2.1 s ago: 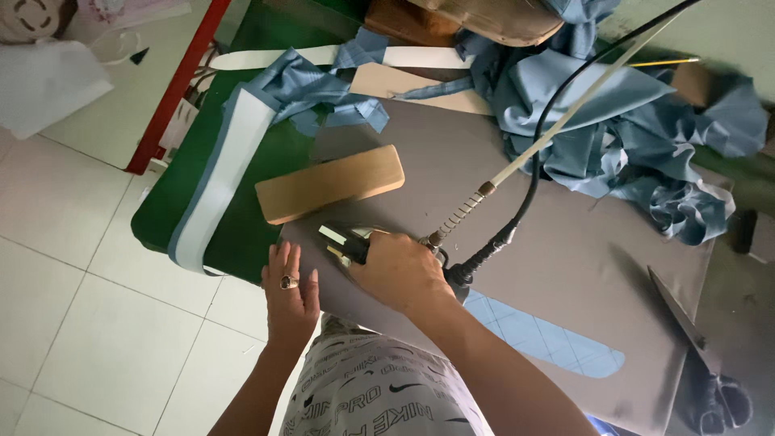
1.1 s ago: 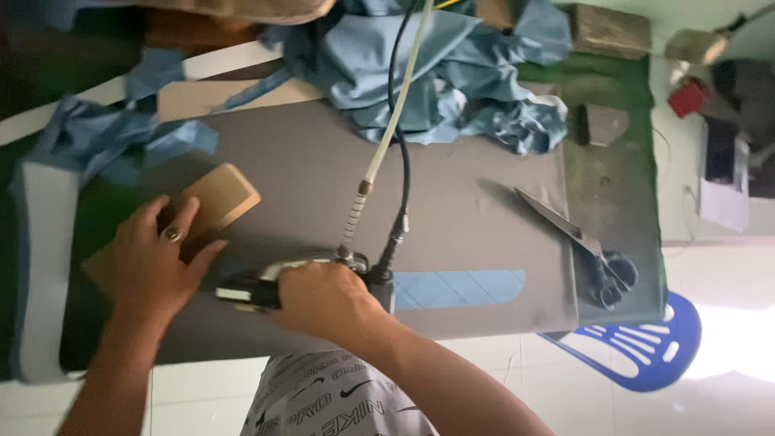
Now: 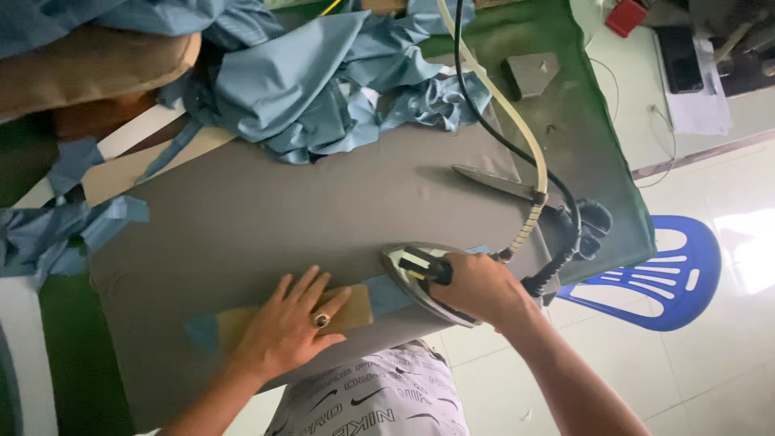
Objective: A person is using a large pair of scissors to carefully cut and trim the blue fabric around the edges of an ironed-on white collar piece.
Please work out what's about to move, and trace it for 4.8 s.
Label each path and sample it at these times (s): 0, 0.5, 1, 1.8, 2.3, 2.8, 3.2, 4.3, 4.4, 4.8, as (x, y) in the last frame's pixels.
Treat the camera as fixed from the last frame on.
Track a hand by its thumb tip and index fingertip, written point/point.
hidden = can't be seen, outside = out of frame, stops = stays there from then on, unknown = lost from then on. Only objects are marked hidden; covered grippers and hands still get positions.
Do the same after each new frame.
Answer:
steam iron with black handle: (446, 282) (495, 270) (506, 268) (448, 276) (460, 265) (544, 275) (622, 223) (528, 39) stops
wooden pressing block: (294, 319) (380, 300) (388, 302) (267, 330) (337, 306) (414, 285) (461, 269) (495, 251) (484, 253) (486, 253)
left hand: (345, 347)/(351, 296) (423, 326)/(416, 271) (433, 324)/(424, 274) (326, 344)/(317, 288) (391, 327)/(379, 275) (464, 303)/(457, 252) (509, 287)/(500, 234) (532, 251)/(508, 229) (480, 252)/(470, 245) (294, 365)/(270, 359)
right hand: (441, 292)/(453, 292) (479, 276)/(507, 267) (504, 262)/(519, 279) (426, 296)/(455, 293) (442, 254)/(470, 268) (555, 268)/(544, 257) (661, 225)/(638, 205) (550, 174)/(569, 180) (477, 257)/(479, 241) (475, 293)/(454, 241)

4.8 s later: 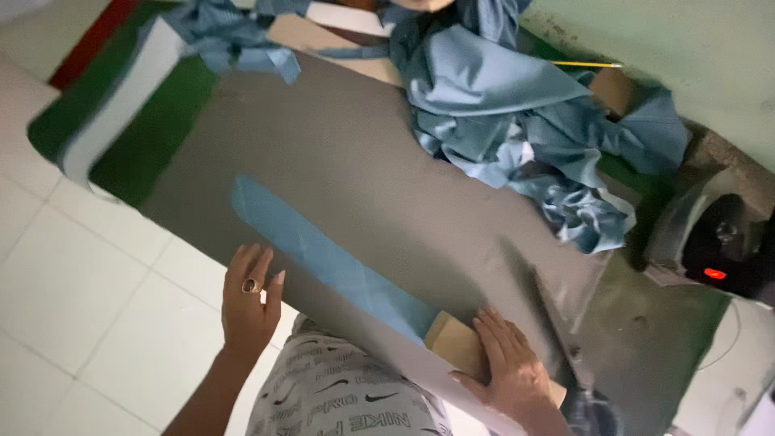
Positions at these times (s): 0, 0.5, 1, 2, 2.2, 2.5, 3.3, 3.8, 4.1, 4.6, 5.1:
wooden pressing block: (493, 361) (317, 259) (261, 208) (438, 335) (348, 279) (232, 184) (477, 363) (248, 202) (259, 203) (462, 346) (265, 216)
left hand: (280, 281)/(271, 259) (191, 216)/(183, 195) (205, 200)/(187, 165) (278, 242)/(260, 198) (258, 232)/(240, 193) (186, 216)/(159, 184) (285, 238)/(268, 197) (200, 228)/(182, 197) (225, 214)/(198, 178) (279, 235)/(256, 189) (206, 230)/(185, 198)
right hand: (451, 378)/(476, 324) (273, 271)/(307, 229) (229, 227)/(258, 181) (398, 349)/(422, 298) (303, 286)/(333, 234) (193, 201)/(221, 145) (437, 375)/(459, 326) (214, 212)/(205, 181) (235, 223)/(215, 182) (436, 367)/(442, 336) (235, 226)/(223, 195)

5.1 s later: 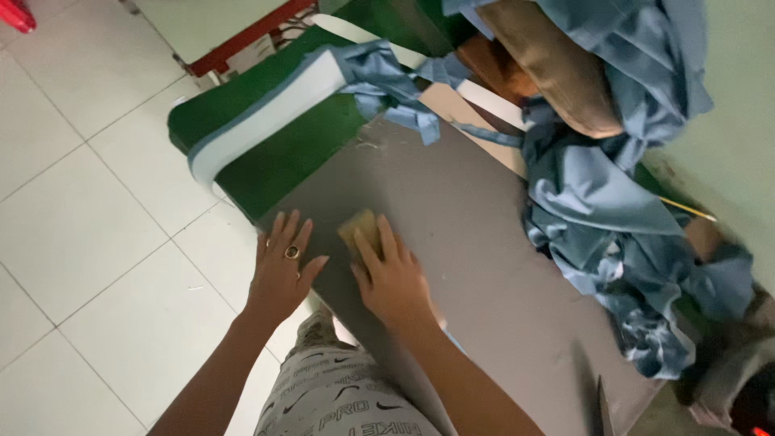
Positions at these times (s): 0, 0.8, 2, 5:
wooden pressing block: (390, 271) outside (454, 361) (552, 364)
left hand: (324, 265)/(312, 227) (385, 282)/(375, 238) (348, 230)/(342, 219) (249, 128)/(237, 143)
right hand: (358, 272)/(358, 240) outside (419, 369)/(420, 334) (519, 390)/(572, 372)

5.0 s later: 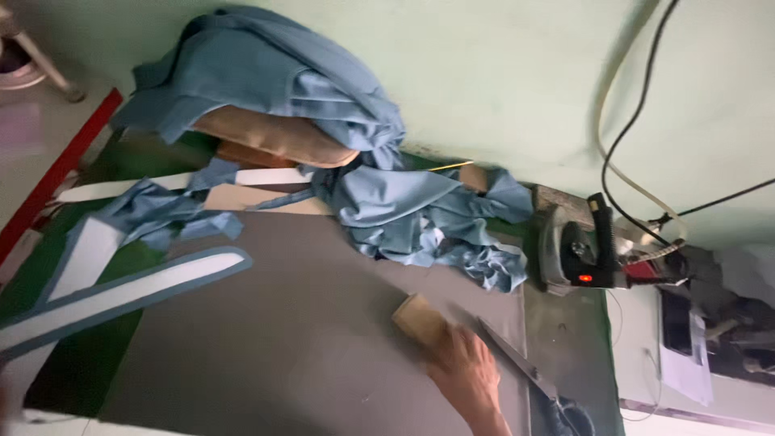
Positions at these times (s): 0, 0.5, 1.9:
wooden pressing block: (438, 334) (551, 331) (570, 347)
large blue fabric scrap: (387, 200) (387, 200) (359, 326)
left hand: (39, 333)/(33, 357) (375, 244)/(378, 236) (288, 399)/(272, 402)
right hand: (428, 373)/(452, 330) (548, 367)/(579, 332) (536, 311)/(563, 280)

